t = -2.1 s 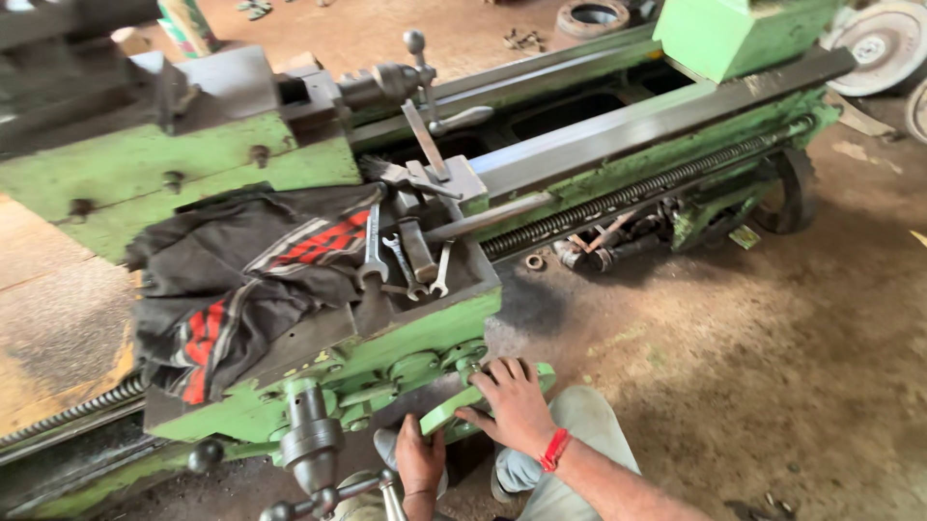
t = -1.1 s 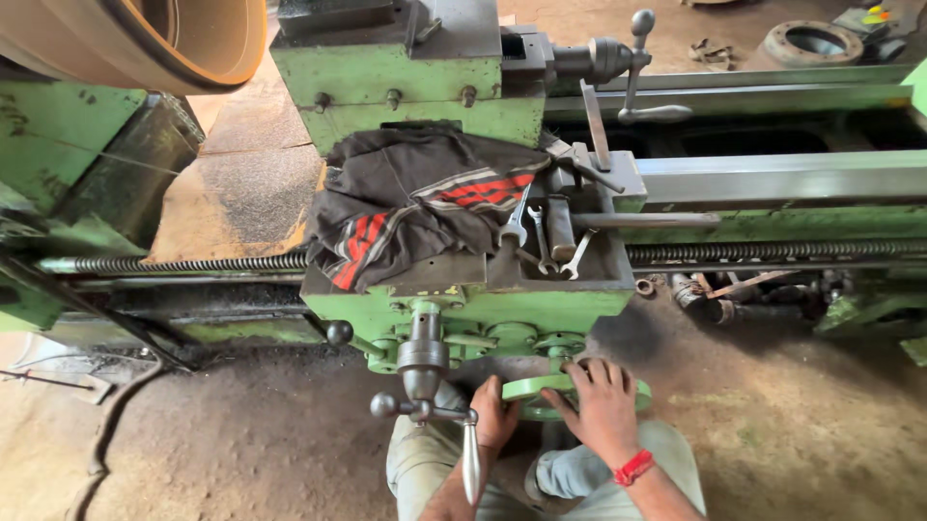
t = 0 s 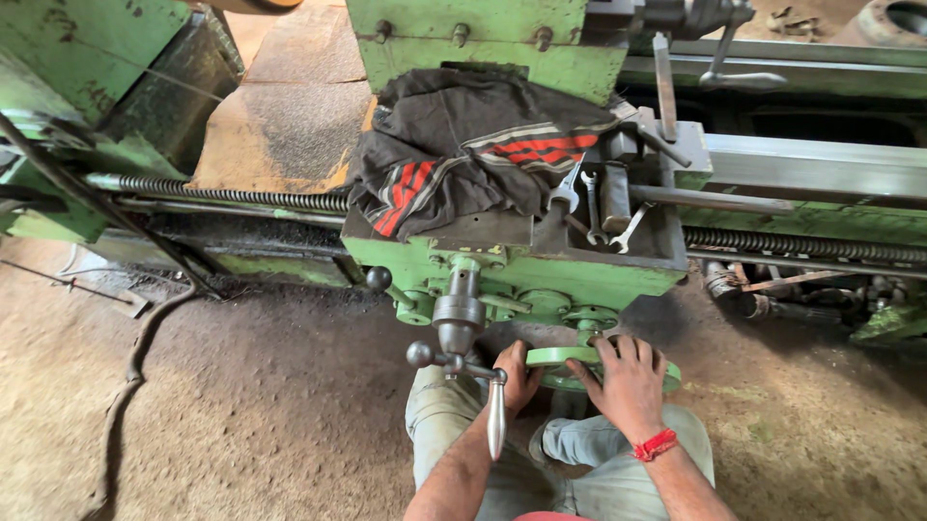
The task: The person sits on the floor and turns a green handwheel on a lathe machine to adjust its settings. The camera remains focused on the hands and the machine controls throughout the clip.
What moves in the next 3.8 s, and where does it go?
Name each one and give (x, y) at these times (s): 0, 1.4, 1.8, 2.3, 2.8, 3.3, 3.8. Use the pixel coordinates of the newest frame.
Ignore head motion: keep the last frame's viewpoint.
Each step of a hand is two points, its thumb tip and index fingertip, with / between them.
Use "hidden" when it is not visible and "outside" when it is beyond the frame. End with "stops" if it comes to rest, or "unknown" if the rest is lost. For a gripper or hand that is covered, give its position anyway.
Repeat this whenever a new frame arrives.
green carriage handwheel: (591, 363) (609, 369) (603, 369) (606, 375) stops

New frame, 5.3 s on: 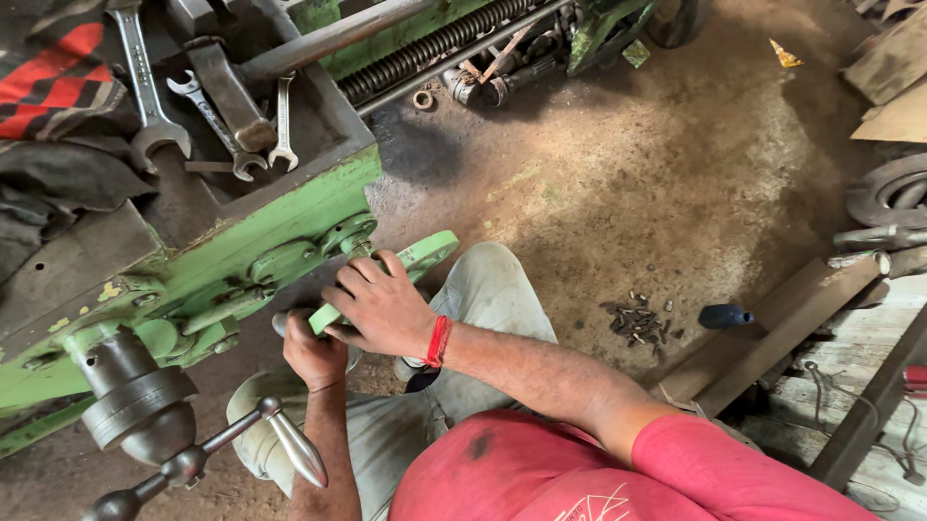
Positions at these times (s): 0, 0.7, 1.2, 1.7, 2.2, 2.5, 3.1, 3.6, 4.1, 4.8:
left hand: (333, 310)/(315, 312) (332, 313)/(317, 312) (335, 312)/(316, 314) (332, 314)/(313, 314) (331, 314)/(312, 313) (330, 315)/(311, 314) (335, 319)/(314, 314) (334, 311)/(310, 312) (337, 324)/(298, 314) (380, 297)/(323, 291)
right hand: (331, 333)/(329, 293) (329, 331)/(329, 293) (328, 331)/(328, 296) (325, 333)/(324, 297) (323, 336)/(322, 299) (322, 336)/(319, 298) (320, 341)/(312, 300) (364, 294)/(372, 257) (355, 306)/(391, 270) (346, 284)/(396, 276)

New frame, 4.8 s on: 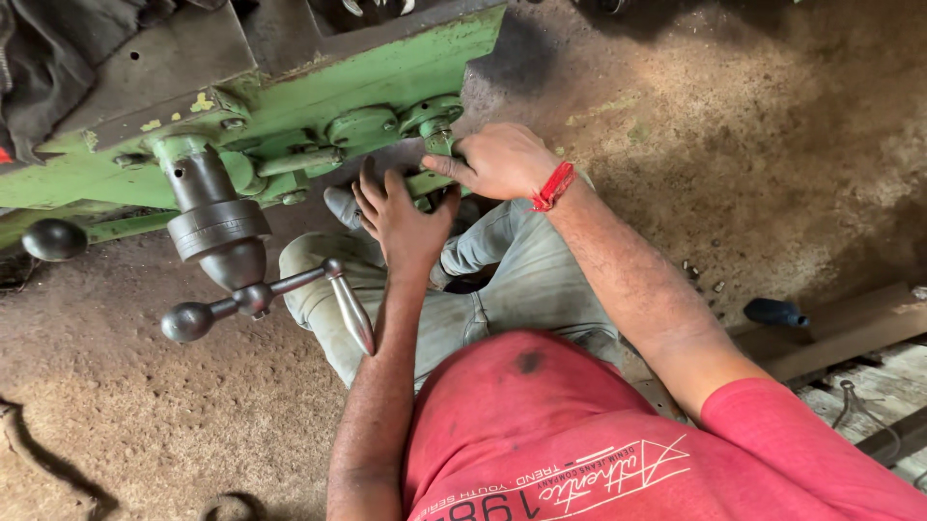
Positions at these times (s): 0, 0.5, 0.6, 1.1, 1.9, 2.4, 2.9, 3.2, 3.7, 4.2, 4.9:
green carriage handwheel: (446, 179) (457, 174) (458, 173) (463, 170) (457, 169) (453, 173) stops
left hand: (454, 191)/(398, 169) (448, 196)/(362, 152) (448, 192)/(376, 157) (438, 199)/(377, 169) (445, 193)/(388, 168) (435, 199)/(380, 174) (436, 199)/(379, 175) (434, 203)/(382, 179) (433, 201)/(377, 176) (430, 202)/(381, 177) (431, 205)/(368, 175)
right hand: (429, 166)/(478, 174) (428, 166)/(474, 169) (427, 167)/(466, 166) (426, 188)/(466, 163) (454, 184)/(476, 142) (448, 194)/(471, 149) (445, 194)/(472, 150) (446, 198)/(471, 153) (441, 196)/(467, 149) (437, 198)/(465, 151) (441, 183)/(464, 143)

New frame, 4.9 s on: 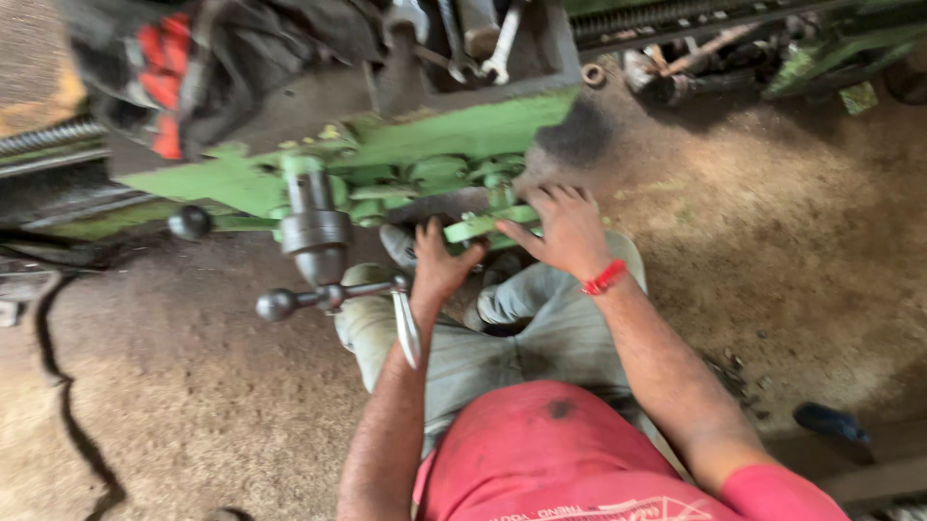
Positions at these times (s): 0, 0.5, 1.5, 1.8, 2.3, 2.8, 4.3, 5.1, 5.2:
left hand: (484, 248)/(433, 215) (481, 242)/(434, 214) (471, 233)/(435, 206) (472, 237)/(443, 213) (476, 230)/(436, 205) (478, 230)/(435, 206) (477, 227)/(443, 204) stops
right hand: (501, 227)/(526, 196) (496, 220)/(521, 183) (489, 217)/(517, 187) (487, 218)/(516, 189) (485, 216)/(513, 188) (485, 215)/(511, 187) (495, 217)/(511, 183) stops

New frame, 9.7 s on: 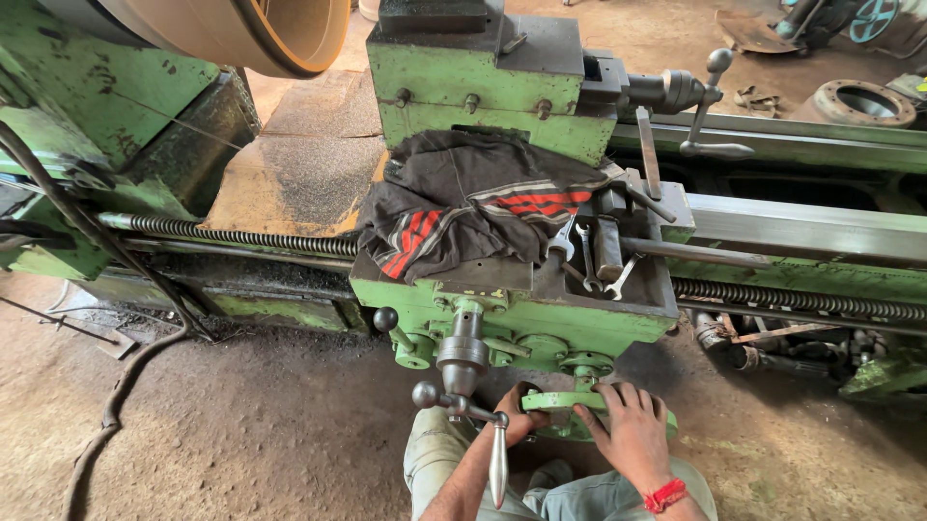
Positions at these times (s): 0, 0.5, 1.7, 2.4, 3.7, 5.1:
left hand: (550, 418)/(542, 393) (550, 419)/(542, 396) (548, 421)/(539, 393) (549, 421)/(539, 394) (538, 412)/(522, 382) (532, 415)/(524, 396)

